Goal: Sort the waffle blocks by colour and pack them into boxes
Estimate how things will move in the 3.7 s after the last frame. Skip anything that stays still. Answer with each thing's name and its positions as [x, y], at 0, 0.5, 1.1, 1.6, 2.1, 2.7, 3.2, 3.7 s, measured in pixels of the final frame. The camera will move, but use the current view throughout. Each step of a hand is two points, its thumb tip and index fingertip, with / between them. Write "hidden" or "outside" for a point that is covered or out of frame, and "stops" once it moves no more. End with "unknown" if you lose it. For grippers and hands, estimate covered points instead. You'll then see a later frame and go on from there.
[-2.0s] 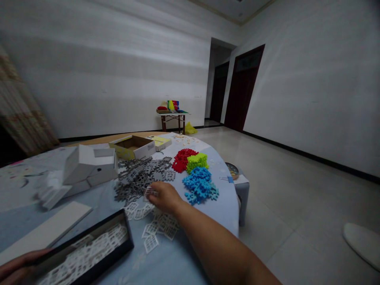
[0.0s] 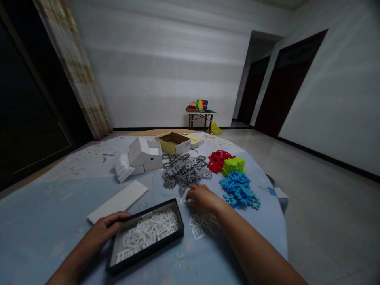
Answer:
black rectangular box: [147, 234] [145, 235] [145, 235] [143, 236] [152, 232] [158, 224] stops
bunch of white window blocks: hidden hidden hidden hidden [192, 201] [191, 205] [190, 187] [175, 217]
left hand: [126, 222]/[133, 219] [127, 220]/[133, 220] [127, 220]/[133, 220] [128, 219]/[133, 218] [135, 215]/[140, 214] [140, 202]/[146, 206] [136, 203]/[145, 208] [138, 207]/[146, 206]
right hand: [190, 206]/[186, 201] [182, 209]/[178, 209] [184, 212]/[175, 206] [197, 204]/[193, 200] [190, 216]/[187, 200] [194, 209]/[188, 205] [191, 189]/[188, 184] [163, 201]/[160, 191]

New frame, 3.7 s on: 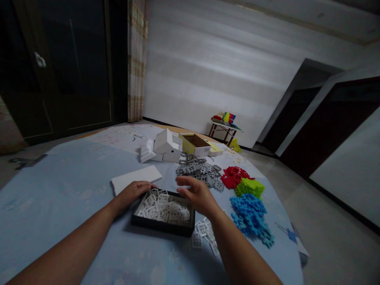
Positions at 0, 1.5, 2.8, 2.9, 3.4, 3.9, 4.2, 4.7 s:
black rectangular box: [164, 212] hidden [163, 201] stops
bunch of white window blocks: hidden [209, 211] [208, 185] [203, 183] [181, 187] [176, 191] stops
right hand: [177, 189]/[176, 180] [208, 229]/[206, 204] [208, 185]/[209, 183] [203, 182]/[204, 181] [184, 179]/[180, 178] [209, 197]/[210, 190] [200, 240]/[195, 203] [196, 231]/[193, 207]

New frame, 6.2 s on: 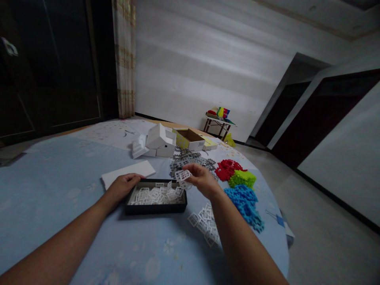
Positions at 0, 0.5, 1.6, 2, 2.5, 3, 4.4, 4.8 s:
bunch of white window blocks: [183, 177] [158, 193] [158, 193] [158, 193] [158, 193] [158, 193] hidden hidden
right hand: [183, 178]/[183, 170] [186, 176]/[183, 173] [195, 202]/[197, 186] [190, 226]/[193, 193] [204, 199]/[207, 189] [201, 201]/[199, 191] [185, 178]/[183, 172] [196, 210]/[196, 192]

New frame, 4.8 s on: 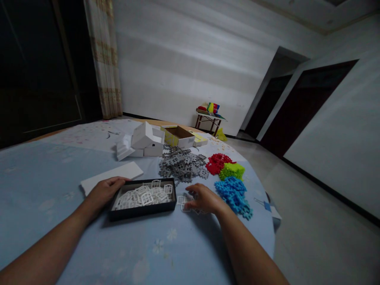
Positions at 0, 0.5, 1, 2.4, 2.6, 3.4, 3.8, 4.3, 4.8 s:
bunch of white window blocks: hidden hidden hidden [202, 204] [201, 204] [193, 200] [189, 198] [185, 192] [191, 185]
right hand: [186, 207]/[186, 190] [186, 210]/[183, 201] [184, 209]/[181, 200] [204, 215]/[204, 194] [205, 216]/[203, 199] [199, 202]/[198, 194] [183, 215]/[185, 189] [182, 198]/[182, 187] [193, 183]/[189, 180]

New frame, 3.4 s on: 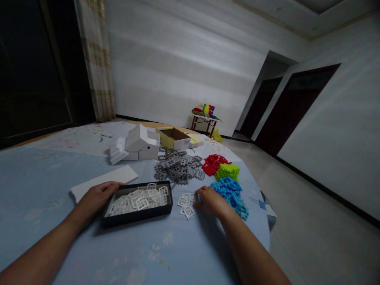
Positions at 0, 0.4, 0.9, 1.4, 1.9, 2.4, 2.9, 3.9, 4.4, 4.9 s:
bunch of white window blocks: [189, 202] [186, 200] [181, 195] [188, 188] [154, 190] hidden hidden hidden hidden hidden
bunch of white window blocks: hidden hidden hidden hidden hidden [186, 195] [186, 195] [186, 187] [151, 190] hidden
right hand: [195, 204]/[195, 196] [180, 218]/[182, 191] [178, 201]/[179, 190] [189, 185]/[185, 182] [158, 185]/[155, 174] [188, 192]/[186, 186] [188, 204]/[188, 195] [184, 191]/[184, 189] [151, 185]/[150, 180] [134, 211]/[136, 197]

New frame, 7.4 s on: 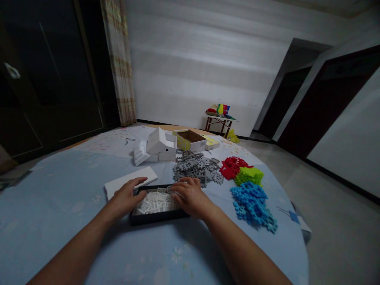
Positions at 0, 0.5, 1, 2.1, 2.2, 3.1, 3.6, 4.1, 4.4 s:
flat white lid: [131, 180] [130, 182] [131, 183] [164, 189] [164, 192] [163, 197] stops
left hand: [145, 190]/[146, 179] [127, 183]/[123, 175] [129, 190]/[118, 177] [156, 204]/[154, 174] [157, 208]/[156, 177] [153, 215]/[157, 184] stops
right hand: [173, 196]/[170, 191] [171, 200]/[167, 193] [173, 201]/[169, 200] [191, 183]/[192, 169] [189, 188]/[190, 173] [184, 203]/[185, 180] [183, 203]/[184, 180] [183, 202]/[185, 180] [182, 199]/[186, 180]

